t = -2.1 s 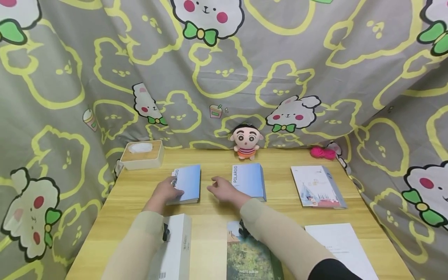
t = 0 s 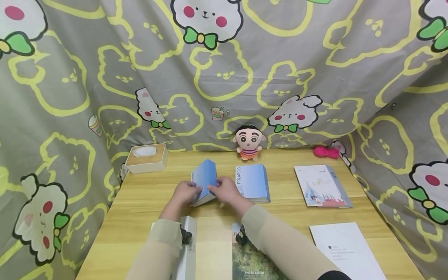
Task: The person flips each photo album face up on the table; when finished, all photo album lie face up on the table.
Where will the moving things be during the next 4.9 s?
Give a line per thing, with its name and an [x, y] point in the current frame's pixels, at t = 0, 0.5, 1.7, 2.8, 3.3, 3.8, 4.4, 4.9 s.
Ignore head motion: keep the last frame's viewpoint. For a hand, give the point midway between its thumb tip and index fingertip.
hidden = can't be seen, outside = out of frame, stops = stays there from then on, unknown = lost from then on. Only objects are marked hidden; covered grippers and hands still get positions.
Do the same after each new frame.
blue Polaroid photo album: [204, 182] [207, 181] [199, 180] [194, 181] [191, 186] stops
left hand: [198, 187] [203, 175] [197, 172] [184, 177] [176, 186] [176, 190] [208, 167] [240, 181]
right hand: [211, 184] [211, 182] [205, 192] [201, 188] [201, 193] [200, 196] [256, 173] [270, 183]

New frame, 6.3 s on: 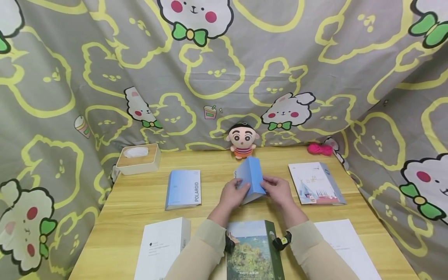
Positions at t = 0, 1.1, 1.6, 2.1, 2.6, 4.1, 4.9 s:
left hand: [246, 182] [248, 175] [249, 175] [247, 176] [241, 180] [233, 182] unknown
right hand: [263, 181] [258, 180] [255, 183] [253, 190] [253, 190] [256, 189] [336, 179]

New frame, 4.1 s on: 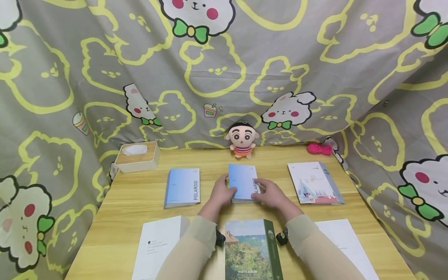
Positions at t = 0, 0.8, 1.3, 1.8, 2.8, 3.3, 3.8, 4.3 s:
white winter illustration photo album: [315, 184] [314, 182] [314, 181] [317, 177] [315, 172] [314, 172] [312, 173] [309, 174]
right hand: [255, 188] [335, 179] [336, 185] [334, 179] [330, 172] [328, 173] [322, 179] [318, 188]

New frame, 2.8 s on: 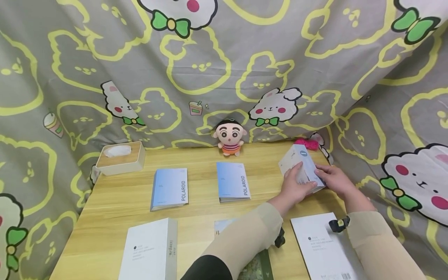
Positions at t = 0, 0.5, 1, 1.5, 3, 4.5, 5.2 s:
white winter illustration photo album: [302, 169] [301, 169] [299, 170] [296, 170] [297, 178] stops
white photo album with Chinese title: [148, 252] [148, 252] [148, 252] [148, 252] [148, 252] [152, 256] [159, 253]
left hand: [312, 172] [310, 171] [305, 170] [303, 170] [293, 185] [137, 240] [147, 242]
right hand: [316, 168] [315, 169] [309, 175] [306, 184] [311, 187] [171, 257] [169, 258]

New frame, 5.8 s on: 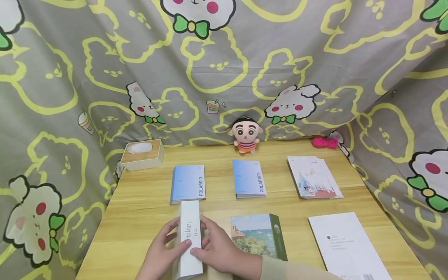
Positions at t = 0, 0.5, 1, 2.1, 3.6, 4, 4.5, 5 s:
white photo album with Chinese title: [188, 240] [185, 239] [179, 240] [179, 240] [177, 244] stops
green landscape painting photo album: [258, 243] [258, 243] [258, 243] [258, 243] [258, 243] [258, 243] [258, 243] [269, 244]
left hand: [183, 230] [184, 231] [179, 230] [170, 230] [159, 238] [159, 232] [230, 231] [252, 239]
right hand: [192, 234] [191, 236] [187, 239] [190, 244] [191, 256] [201, 249] [273, 219] [280, 228]

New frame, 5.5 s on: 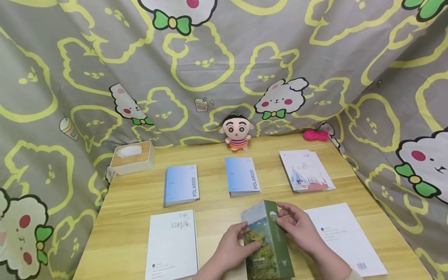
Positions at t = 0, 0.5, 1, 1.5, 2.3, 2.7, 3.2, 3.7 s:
green landscape painting photo album: [267, 241] [265, 241] [263, 239] [261, 238] [253, 237] [249, 237] [251, 237] [256, 238]
left hand: [254, 235] [260, 226] [258, 223] [259, 222] [260, 217] [256, 218] [247, 217] [245, 220]
right hand: [277, 213] [272, 215] [268, 216] [266, 218] [261, 223] [258, 224] [259, 223] [262, 223]

